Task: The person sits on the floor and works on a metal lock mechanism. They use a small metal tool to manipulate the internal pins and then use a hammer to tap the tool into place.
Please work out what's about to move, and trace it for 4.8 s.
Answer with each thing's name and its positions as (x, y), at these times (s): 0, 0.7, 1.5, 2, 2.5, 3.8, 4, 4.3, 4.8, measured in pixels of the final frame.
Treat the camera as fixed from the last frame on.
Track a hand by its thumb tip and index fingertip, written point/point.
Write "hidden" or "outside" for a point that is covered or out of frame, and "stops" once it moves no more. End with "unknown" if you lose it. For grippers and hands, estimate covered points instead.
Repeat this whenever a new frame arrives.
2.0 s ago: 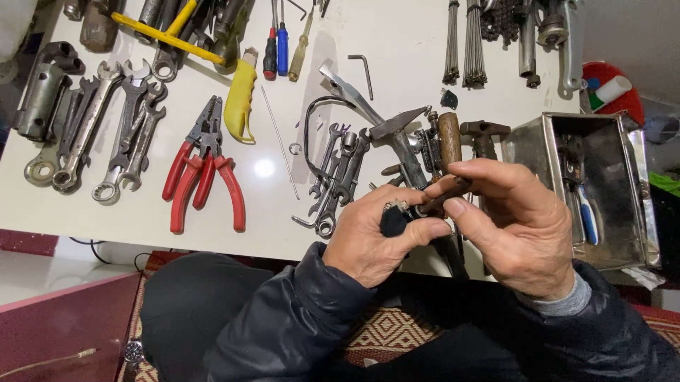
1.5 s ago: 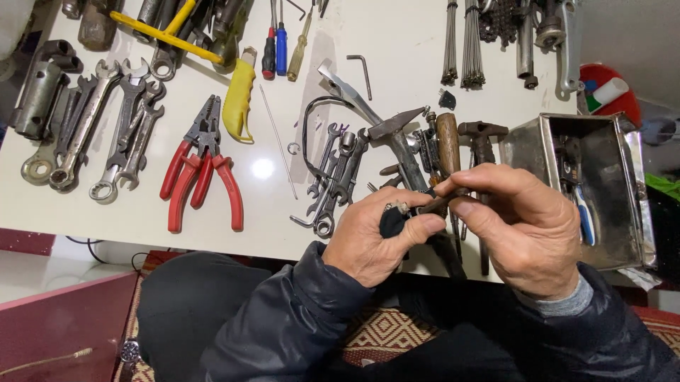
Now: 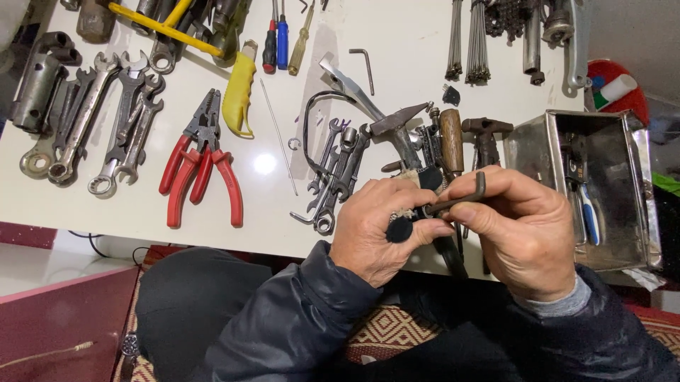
large dark hex key: (457, 202) (456, 202) (450, 190) (442, 186) (428, 174) (431, 179) (438, 190) (434, 184) (450, 215)
metal part wrapped in black and beige rag: (404, 225) (408, 230) (404, 216) (422, 216) (413, 212) (421, 217) (417, 223) (411, 218) (418, 229)
left hand: (449, 229)/(435, 199) (445, 222)/(447, 204) (447, 223)/(440, 194) (442, 217)/(436, 184) (438, 213)/(436, 185) (457, 256)/(435, 199) (460, 270)/(449, 201) (445, 228)/(433, 209) (441, 237)/(435, 221)
right hand: (454, 207)/(458, 193) (460, 204)/(467, 189) (498, 200)/(482, 148) (467, 203)/(465, 196) (444, 221)/(441, 213) (445, 229)/(446, 218) (447, 239)/(434, 228) (447, 239)/(443, 203) (467, 215)/(459, 205)

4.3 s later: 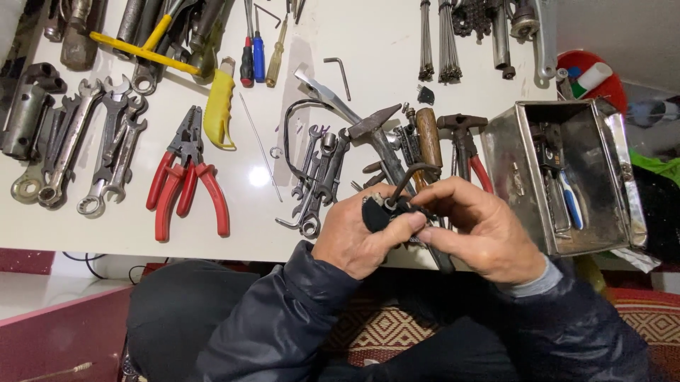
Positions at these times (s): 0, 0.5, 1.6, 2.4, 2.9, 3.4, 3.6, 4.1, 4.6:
large dark hex key: (405, 179) (422, 208) (430, 209) (389, 153) (396, 138) (404, 163) (403, 177) (438, 202) (456, 204)
metal part wrapped in black and beige rag: (386, 213) (395, 225) (400, 239) (351, 199) (353, 180) (365, 206) (381, 208) (403, 240) (426, 240)
black-handled hammer: (391, 163) (391, 163) (391, 163) (401, 172) (548, 184) outside (510, 204) outside (577, 230)
left hand: (418, 220)/(407, 204) (417, 230)/(412, 216) (418, 224)/(424, 215) (371, 175)/(389, 173) (377, 165)/(380, 171) (394, 189)/(395, 199) (408, 191)/(402, 202) (429, 220)/(433, 210) (458, 226)/(437, 199)
right hand: (422, 232)/(415, 197) (435, 206)/(427, 197) (462, 184)/(446, 172) (403, 196)/(412, 181) (543, 247)/(564, 161) (657, 232)/outside (525, 254)/(530, 186) outside (490, 267)/(486, 211)

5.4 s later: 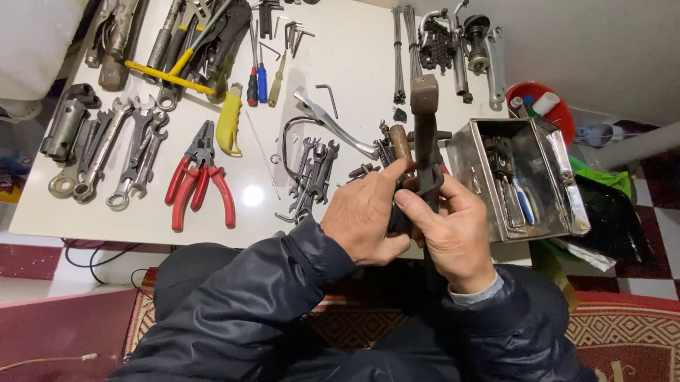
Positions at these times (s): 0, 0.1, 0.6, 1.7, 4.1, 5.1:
large dark hex key: (423, 191) (422, 193) (413, 202) (408, 194) (399, 192) (437, 218)
metal part wrapped in black and beige rag: (397, 218) (394, 221) (380, 226) (390, 218) (397, 217) (397, 230)
black-handled hammer: (426, 154) (421, 156) (423, 169) (472, 209) (623, 262) (473, 197)
left hand: (404, 227)/(408, 159) (395, 239)/(411, 155) (397, 246)/(395, 212) (378, 226)/(409, 195) (387, 228)/(401, 199) (421, 268)/(405, 204)
right hand: (400, 193)/(408, 185) (397, 197)/(407, 190) (391, 206)/(403, 202) (498, 245)/(484, 194) (614, 285)/(555, 267) (417, 226)/(426, 219)

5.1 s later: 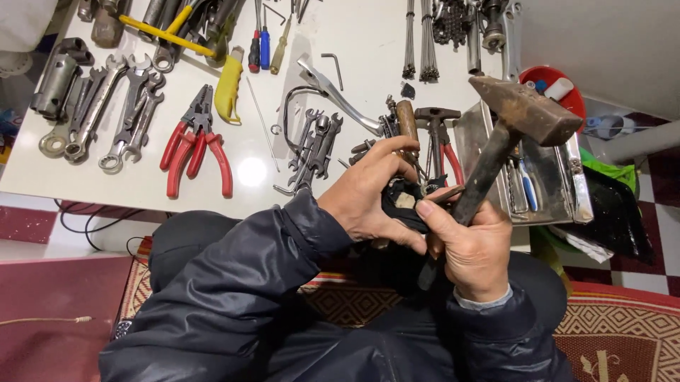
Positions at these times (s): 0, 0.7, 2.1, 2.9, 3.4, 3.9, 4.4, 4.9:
large dark hex key: (444, 194) (436, 188) (408, 181) (408, 182) stops
metal part wrapped in black and beige rag: (403, 204) (387, 208) (384, 197) (380, 225) (384, 201) (372, 219) (382, 203) (384, 201)
black-handled hammer: (487, 170) (476, 166) (471, 206) (470, 233) (575, 218) (472, 246) (643, 236) (487, 237)
left hand: (425, 243)/(413, 177) (377, 167)/(369, 172) (375, 163)/(374, 162) (380, 173)/(379, 178) (380, 166)/(379, 159) (353, 184)/(371, 166) (379, 170)/(372, 168) (361, 194)/(382, 165)
right hand: (423, 202)/(433, 195) (416, 192)/(422, 191) (484, 235)/(488, 196) (506, 253)/(506, 215) (554, 262)/(573, 237) (503, 259)/(503, 222) (560, 270)/(584, 227) (514, 270)/(527, 229)

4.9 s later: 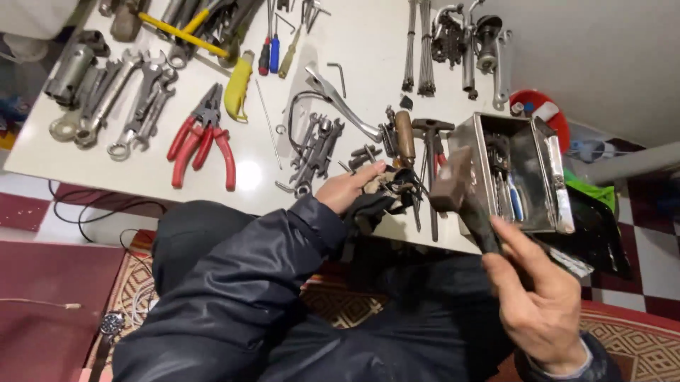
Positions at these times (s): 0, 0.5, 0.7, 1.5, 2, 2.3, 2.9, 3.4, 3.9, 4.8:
large dark hex key: (405, 186) (408, 180) (409, 177) (420, 192) (436, 189) (425, 198) (427, 196) (428, 196) (427, 194) (436, 194)
metal part wrapped in black and beige rag: (382, 198) (376, 192) (382, 187) (380, 182) (378, 184) (376, 187) (380, 189) (380, 188) (379, 189) (407, 203)
black-handled hammer: (480, 228) (600, 216) (533, 205) (475, 169) (505, 174) (490, 176) (494, 173) (501, 176) (495, 172) (490, 159)
left hand: (361, 191)/(383, 164) (373, 182)/(376, 156) (372, 161)/(367, 149) (371, 154)/(364, 156) (369, 150)/(366, 151) (371, 151)/(368, 152) (371, 152)/(368, 154) (370, 151)/(365, 153) (373, 152)/(353, 156) (418, 224)/(415, 197)
right hand: (503, 259)/(516, 222) (554, 233)/(566, 200) (476, 209)/(482, 219) (432, 197)/(437, 192) (454, 202)/(463, 197) (443, 210)/(451, 204) (450, 204)/(453, 196) (455, 204)/(458, 195) (449, 202)/(450, 193) (449, 193)/(447, 191)

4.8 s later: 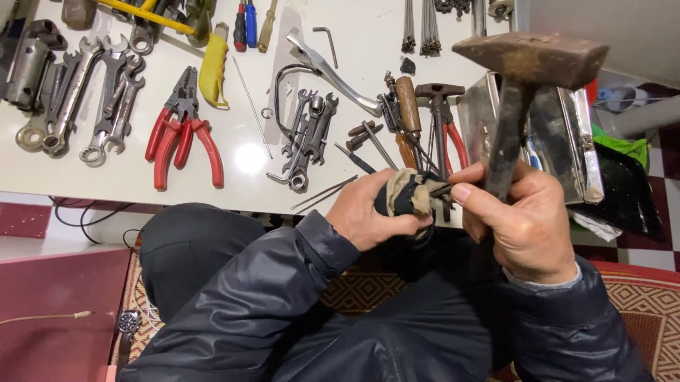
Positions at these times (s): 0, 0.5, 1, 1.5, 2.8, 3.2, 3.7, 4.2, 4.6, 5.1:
large dark hex key: (442, 189) (432, 194) (421, 165) (429, 172) (426, 204) (420, 194) (430, 182) (428, 183) (457, 160) (455, 164)
metal part wrapped in black and beige rag: (409, 199) (411, 217) (395, 189) (400, 188) (405, 209) (406, 207) (388, 214) (390, 206) (386, 202) (390, 197)
black-handled hammer: (506, 143) (494, 141) (504, 156) outside (548, 190) (464, 179) (485, 156) (484, 149) (536, 139) (547, 134)
left hand: (423, 224)/(419, 190) (412, 228)/(428, 184) (395, 202)/(406, 166) (396, 204)/(406, 175) (395, 220)/(404, 196) (409, 223)/(412, 187) (406, 213)/(395, 194) (406, 214)/(381, 183) (384, 207)/(373, 172) (388, 213)/(375, 165)
right hand: (457, 187)/(455, 184) (447, 186)/(444, 183) (504, 186)/(496, 162) (607, 247)/(587, 231) (467, 213)/(468, 194) (420, 201)/(425, 203) (440, 178)/(445, 183) (445, 167)/(445, 173) (491, 144)/(490, 154) (493, 150)/(490, 156)

